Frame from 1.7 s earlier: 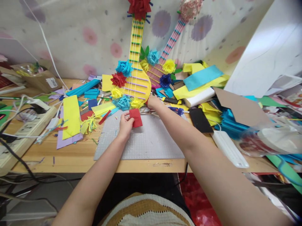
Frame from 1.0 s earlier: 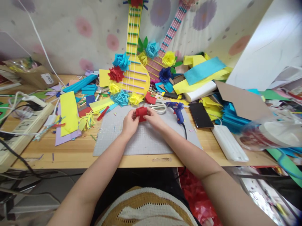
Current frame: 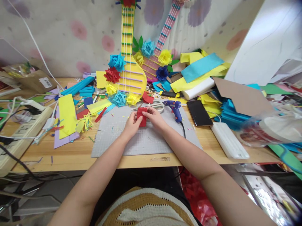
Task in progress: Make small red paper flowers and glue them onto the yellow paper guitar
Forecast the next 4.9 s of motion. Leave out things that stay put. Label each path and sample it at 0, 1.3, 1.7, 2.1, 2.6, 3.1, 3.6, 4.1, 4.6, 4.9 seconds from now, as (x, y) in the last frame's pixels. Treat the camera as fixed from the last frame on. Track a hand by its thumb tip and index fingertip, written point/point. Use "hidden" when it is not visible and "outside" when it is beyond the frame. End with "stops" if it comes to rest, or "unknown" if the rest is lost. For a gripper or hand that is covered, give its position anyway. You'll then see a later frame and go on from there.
small folded red paper: (142, 116) (141, 114) (141, 112) (134, 109) (126, 106) (126, 111) (132, 113) (133, 116) stops
white-handled scissors: (153, 107) (153, 107) (151, 107) (150, 108) (149, 109) (148, 115) (147, 111) stops
left hand: (142, 117)/(141, 114) (144, 114)/(141, 114) (139, 113)/(137, 115) (133, 111)/(130, 112) (126, 108)/(125, 110) (127, 108)/(125, 110) (132, 110)/(130, 113) (134, 113)/(134, 114) stops
right hand: (142, 113)/(143, 112) (146, 107)/(151, 104) (149, 105)/(152, 102) (154, 107)/(151, 107) (155, 113)/(156, 108) (146, 124)/(152, 123) (145, 124)/(150, 123) (145, 122)/(152, 124) stops

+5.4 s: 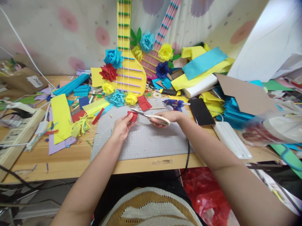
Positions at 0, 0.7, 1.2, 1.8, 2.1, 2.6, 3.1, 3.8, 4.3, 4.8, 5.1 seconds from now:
small folded red paper: (133, 117) (135, 117) (134, 116) (124, 111) (128, 113) stops
white-handled scissors: (151, 116) (149, 108) (150, 107) (143, 118) (141, 119) (142, 119) (142, 119) (146, 119) stops
left hand: (133, 113)/(133, 115) (140, 115)/(138, 117) (140, 115)/(137, 116) (126, 109)/(125, 111) (133, 112)/(131, 111) (133, 112)/(131, 111) (133, 112)/(131, 112) (136, 113)/(132, 113) (135, 113)/(131, 114) (135, 114)/(132, 114) (133, 112)/(131, 112)
right hand: (150, 121)/(156, 125) (140, 119)/(146, 112) (140, 116)/(147, 112) (139, 129)/(144, 120) (138, 130)/(144, 121) (139, 130)/(144, 121) (139, 129)/(145, 122) (145, 128)/(149, 122) stops

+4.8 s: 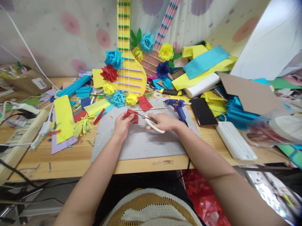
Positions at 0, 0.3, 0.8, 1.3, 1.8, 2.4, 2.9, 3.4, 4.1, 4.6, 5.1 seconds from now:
small folded red paper: (131, 114) (129, 113) (131, 115) (130, 115) (129, 114) (129, 116) (130, 119) (134, 125) (142, 120) stops
white-handled scissors: (147, 119) (147, 120) (146, 119) (147, 119) (147, 119) (147, 120) (148, 121) (149, 111) (150, 107) (150, 105) (153, 101)
left hand: (135, 114)/(133, 114) (133, 112)/(131, 112) (137, 114)/(135, 113) (135, 116)/(131, 116) (136, 115)/(131, 116) (135, 118)/(132, 117) (135, 121)/(133, 120) (139, 126)/(137, 125) (146, 123)/(141, 123) (140, 124)/(142, 124) (140, 118)/(145, 121)
right hand: (145, 129)/(149, 123) (144, 129)/(149, 122) (144, 129)/(149, 122) (145, 129)/(151, 123) (145, 128)/(151, 123) (146, 128)/(152, 124) (148, 128)/(154, 125) (145, 122)/(150, 119) (141, 119)/(148, 112) (147, 122)/(145, 113) (145, 118)/(147, 110)

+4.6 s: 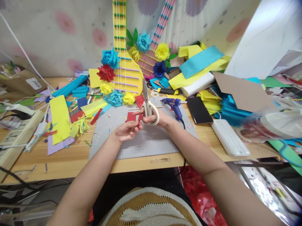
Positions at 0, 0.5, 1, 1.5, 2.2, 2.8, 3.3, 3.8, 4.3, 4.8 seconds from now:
small folded red paper: (140, 118) (141, 119) (142, 123) (123, 110) (126, 110) (126, 111) (127, 111) (128, 112) (129, 114) (132, 117)
white-handled scissors: (147, 104) (150, 101) (144, 107) (145, 115) (141, 118) (141, 119) (144, 118) (145, 118) (147, 119) (146, 121)
left hand: (138, 123)/(139, 123) (137, 117)/(143, 120) (145, 123)/(141, 124) (125, 108)/(123, 110) (129, 110)/(127, 111) (129, 110)/(127, 112) (130, 111)/(127, 113) (131, 113)/(127, 114) (131, 116)/(127, 116) (134, 118)/(132, 118)
right hand: (144, 121)/(142, 113) (142, 117)/(144, 109) (142, 120)/(143, 113) (142, 124)/(146, 116) (137, 129)/(143, 121) (138, 129)/(144, 122) (142, 128)/(148, 123) (144, 126)/(149, 123) stops

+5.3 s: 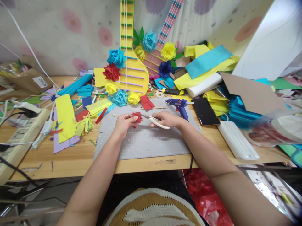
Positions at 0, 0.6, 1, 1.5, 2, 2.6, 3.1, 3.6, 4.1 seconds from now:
small folded red paper: (137, 117) (142, 119) (143, 117) (143, 116) (136, 115) (133, 114) stops
white-handled scissors: (152, 119) (151, 109) (152, 107) (153, 108) (152, 117) (148, 119) (148, 120) (149, 119) (150, 120)
left hand: (140, 117)/(138, 119) (146, 118)/(141, 119) (147, 118)/(143, 118) (147, 116)/(143, 117) (139, 116)/(135, 117) (137, 114)/(134, 114) (137, 113)/(133, 114) (137, 115)/(134, 114) (136, 117)/(135, 115)
right hand: (150, 126)/(156, 124) (143, 123)/(149, 116) (143, 119)/(150, 115) (142, 117)/(150, 115) (151, 128)/(153, 120) (145, 130)/(151, 122) (145, 129)/(152, 122) (147, 128)/(153, 122) (148, 128)/(154, 124)

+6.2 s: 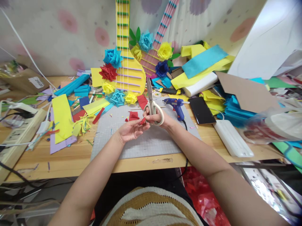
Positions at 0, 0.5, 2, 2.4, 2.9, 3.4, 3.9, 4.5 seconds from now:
small folded red paper: (143, 122) (141, 114) (130, 111) (130, 112) (128, 111) (129, 111) (131, 113) (134, 116)
white-handled scissors: (152, 104) (152, 104) (141, 119) (141, 119) (143, 119) (145, 118) (149, 118) (149, 118)
left hand: (144, 119)/(145, 122) (142, 114)/(139, 117) (131, 110)/(130, 112) (131, 109)/(130, 111) (131, 109)/(129, 112) (131, 110)/(128, 112) (135, 113)/(133, 114) (138, 117)/(136, 119)
right hand: (145, 119)/(147, 112) (141, 117)/(147, 112) (137, 127)/(144, 120) (138, 127)/(144, 121) (139, 126)/(145, 121) (142, 125)/(148, 121) (147, 125)/(153, 122) (147, 125)/(152, 120)

